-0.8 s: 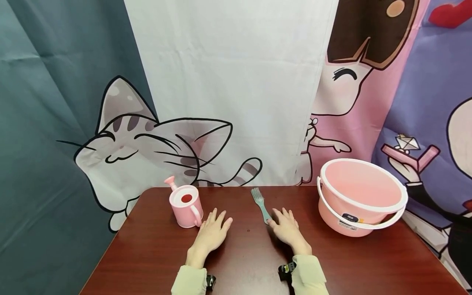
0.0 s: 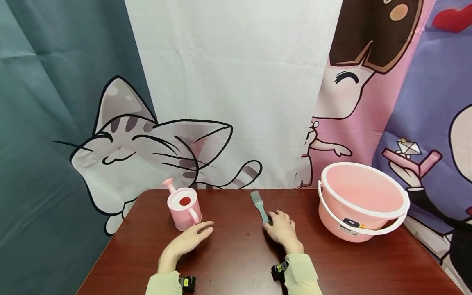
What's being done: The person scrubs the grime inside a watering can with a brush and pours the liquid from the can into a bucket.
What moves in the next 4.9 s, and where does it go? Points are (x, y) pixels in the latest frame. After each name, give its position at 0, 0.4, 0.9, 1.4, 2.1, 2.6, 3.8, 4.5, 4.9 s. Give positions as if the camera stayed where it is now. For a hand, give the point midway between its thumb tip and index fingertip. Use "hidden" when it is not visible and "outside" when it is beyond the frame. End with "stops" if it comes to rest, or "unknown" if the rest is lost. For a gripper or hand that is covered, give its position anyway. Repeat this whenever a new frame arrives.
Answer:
pink watering can: (184, 210) (184, 207) (184, 205) (184, 204) (184, 204) (186, 206) (196, 205) (203, 204) (210, 205)
teal scrubbing brush: (260, 208) (260, 208) (260, 207) (260, 208) (258, 211) (257, 212) (260, 204) (255, 196) (251, 196)
left hand: (212, 229) (196, 229) (197, 220) (201, 220) (200, 220) (196, 223) (194, 220) (203, 221) (212, 222)
right hand: (266, 219) (265, 220) (262, 218) (263, 221) (267, 228) (266, 226) (275, 210) (271, 200) (266, 199)

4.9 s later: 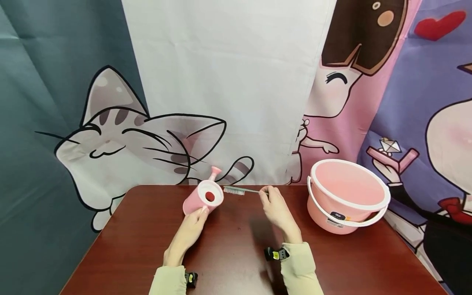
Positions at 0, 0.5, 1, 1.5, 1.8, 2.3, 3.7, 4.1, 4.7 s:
pink watering can: (203, 200) (207, 200) (211, 202) (214, 203) (216, 203) (216, 203) (221, 205) stops
teal scrubbing brush: (244, 191) (238, 195) (239, 200) (241, 202) (241, 201) (242, 202) hidden hidden hidden
left hand: (205, 217) (210, 219) (212, 222) (215, 224) (215, 224) (217, 224) (225, 226) stops
right hand: (259, 194) (253, 198) (254, 202) (255, 202) (254, 202) (251, 202) (235, 207) (236, 207) (240, 209)

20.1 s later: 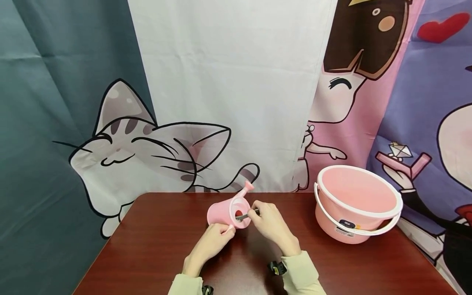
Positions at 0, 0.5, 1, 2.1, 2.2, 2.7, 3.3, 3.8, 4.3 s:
right hand: (251, 215) (251, 213) (248, 214) (247, 218) (247, 217) (250, 215) (243, 220) (242, 219) (247, 218)

